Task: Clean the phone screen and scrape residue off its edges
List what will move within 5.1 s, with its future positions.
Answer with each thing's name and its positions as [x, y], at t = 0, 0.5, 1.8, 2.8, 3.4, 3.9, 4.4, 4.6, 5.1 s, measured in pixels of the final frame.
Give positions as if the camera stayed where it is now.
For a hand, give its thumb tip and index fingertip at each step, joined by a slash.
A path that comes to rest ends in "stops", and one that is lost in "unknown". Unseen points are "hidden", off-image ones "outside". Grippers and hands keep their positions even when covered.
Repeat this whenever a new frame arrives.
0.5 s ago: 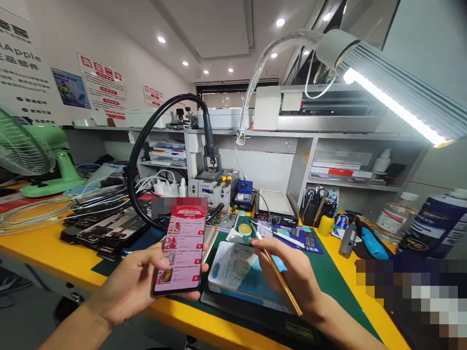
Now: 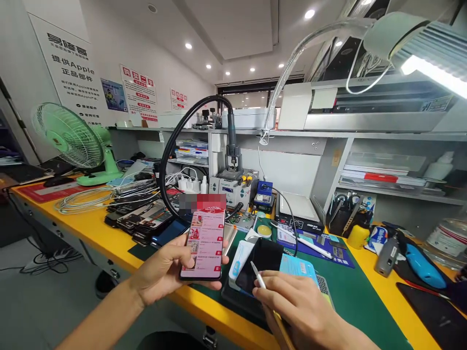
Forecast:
black smartphone: [205, 239] [206, 237] [204, 238] [204, 237] [202, 239] [197, 241] [130, 252] [130, 229] [153, 210]
gold-handled craft knife: [271, 309] [271, 311] [321, 244] [314, 243] stops
left hand: [196, 267]/[214, 229] [196, 265]/[213, 226] [193, 273]/[204, 228] [190, 266]/[202, 229] [198, 245]/[200, 227] [192, 243]/[199, 229] [115, 278]/[128, 240] [125, 246]/[130, 219] [147, 216]/[152, 208]
right hand: [269, 304]/[254, 297] [267, 308]/[252, 302] [290, 237]/[285, 236] [284, 241]/[282, 248] [285, 238]/[284, 246] [288, 236]/[286, 245] stops

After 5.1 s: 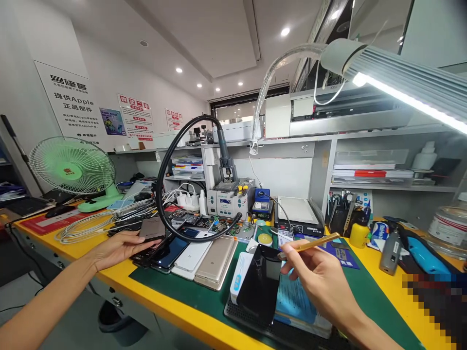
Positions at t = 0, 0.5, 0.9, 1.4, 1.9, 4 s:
gold-handled craft knife: [310, 245] [310, 246] [311, 244] [313, 237] [329, 221] [302, 232]
right hand: [284, 245]/[281, 253] [283, 246]/[280, 254] [283, 244]/[280, 252] [294, 231]/[294, 247] [315, 222]/[319, 243] [298, 236]/[306, 250]

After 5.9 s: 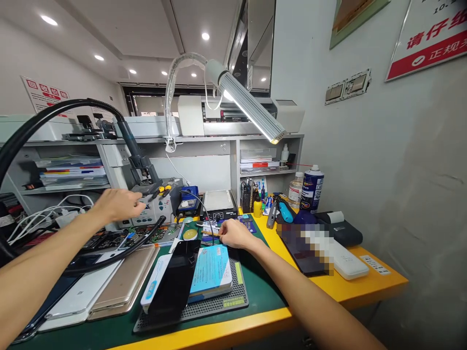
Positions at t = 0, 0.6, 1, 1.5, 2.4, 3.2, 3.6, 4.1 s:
gold-handled craft knife: [217, 234] [212, 233] [208, 232] [204, 237] hidden hidden hidden hidden
small white wire spool with yellow label: [190, 234] [186, 221] [183, 212] [160, 217] [152, 219] [157, 219] [168, 222] [179, 220]
right hand: [217, 240]/[219, 235] [218, 238]/[222, 237] [220, 238]/[223, 239] [215, 212]/[221, 220] [169, 251]/[175, 249] [148, 214]/[163, 218] [158, 225]/[168, 229] [171, 216]/[178, 227]

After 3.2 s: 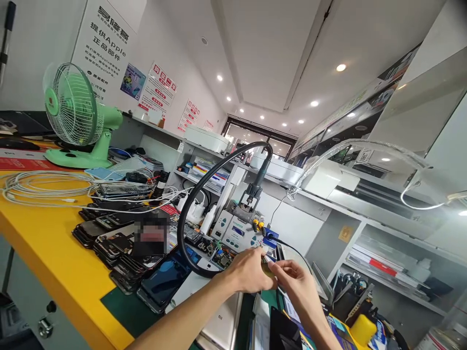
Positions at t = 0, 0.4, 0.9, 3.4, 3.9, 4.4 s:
small white wire spool with yellow label: [268, 265] [282, 282] [298, 290] [300, 295] [300, 292] [293, 290]
left hand: [275, 277]/[267, 259] [287, 305]/[282, 266] [283, 304]/[293, 285] [179, 226]/[174, 219] [174, 221]/[162, 218] [273, 293]/[281, 277]
right hand: [270, 260]/[271, 267] [278, 281]/[275, 287] [298, 282]/[286, 293] [297, 288]/[306, 318] [302, 287]/[297, 309] [294, 298]/[282, 284]

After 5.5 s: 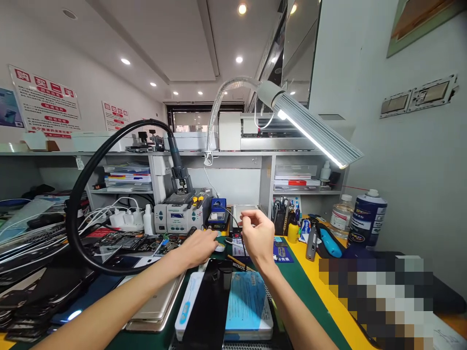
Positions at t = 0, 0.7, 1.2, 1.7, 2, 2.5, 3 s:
black phone screen panel: [211, 301] [211, 301] [209, 305] [203, 268] [206, 277] [214, 297] [210, 297]
left hand: [216, 254]/[215, 247] [218, 257]/[217, 249] [217, 268]/[219, 250] [193, 234]/[190, 242] [186, 262]/[185, 255] [195, 274]/[188, 280] [201, 242]/[199, 252]
right hand: [245, 217]/[241, 215] [251, 211]/[256, 227] [247, 217]/[253, 230] [246, 212]/[250, 227] [247, 213]/[248, 220] [250, 225]/[254, 227] [249, 251]/[252, 249]

